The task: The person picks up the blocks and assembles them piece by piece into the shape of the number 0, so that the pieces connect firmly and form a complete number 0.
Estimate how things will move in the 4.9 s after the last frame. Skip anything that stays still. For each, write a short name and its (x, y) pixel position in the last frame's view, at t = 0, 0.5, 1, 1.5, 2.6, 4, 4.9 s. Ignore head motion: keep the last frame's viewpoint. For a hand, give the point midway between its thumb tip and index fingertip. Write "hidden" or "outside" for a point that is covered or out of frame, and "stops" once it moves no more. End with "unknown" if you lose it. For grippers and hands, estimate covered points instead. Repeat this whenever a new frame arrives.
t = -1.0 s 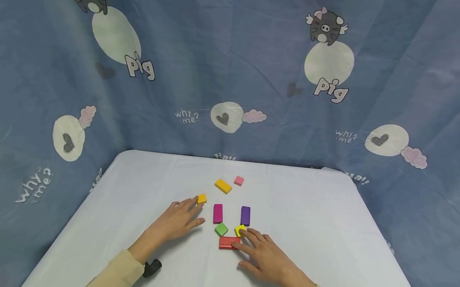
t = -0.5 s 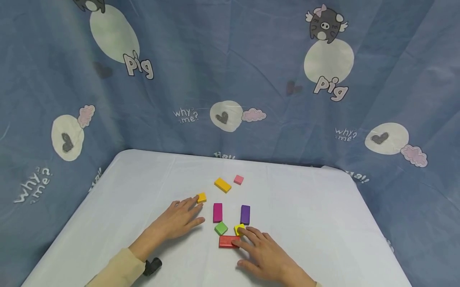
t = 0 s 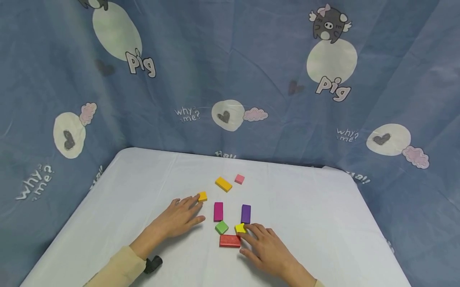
small orange square block: (203, 196) (202, 195) (206, 196) (211, 196) (215, 197) (222, 197) (221, 198)
left hand: (197, 210) (197, 208) (201, 207) (204, 204) (207, 204) (213, 203) (213, 237)
right hand: (232, 240) (231, 241) (229, 246) (230, 249) (230, 251) (229, 251) (250, 206)

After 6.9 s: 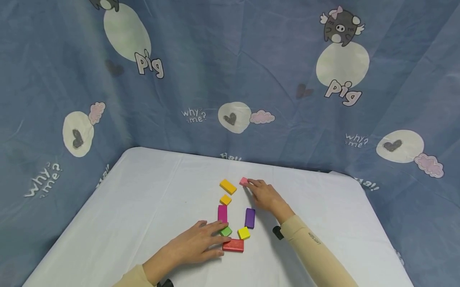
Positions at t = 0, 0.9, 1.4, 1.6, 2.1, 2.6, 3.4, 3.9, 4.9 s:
small pink square block: (244, 182) (249, 187) (249, 189) (249, 189) (249, 192) (250, 193) (250, 194) stops

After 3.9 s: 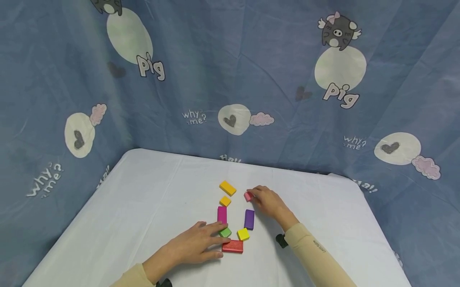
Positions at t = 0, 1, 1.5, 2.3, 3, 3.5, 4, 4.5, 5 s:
right hand: (243, 195) (242, 196) (242, 199) (241, 201) (240, 201) (239, 201) (243, 197) (240, 230) (233, 247)

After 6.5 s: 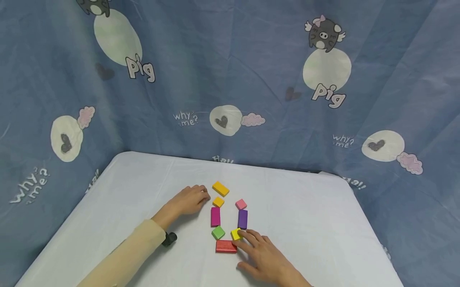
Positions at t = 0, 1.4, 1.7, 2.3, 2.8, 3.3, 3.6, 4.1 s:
long orange rectangular block: (221, 189) (221, 190) (221, 190) (224, 191) (225, 192) (227, 193) stops
left hand: (202, 199) (209, 191) (209, 192) (211, 193) (213, 194) (214, 195) stops

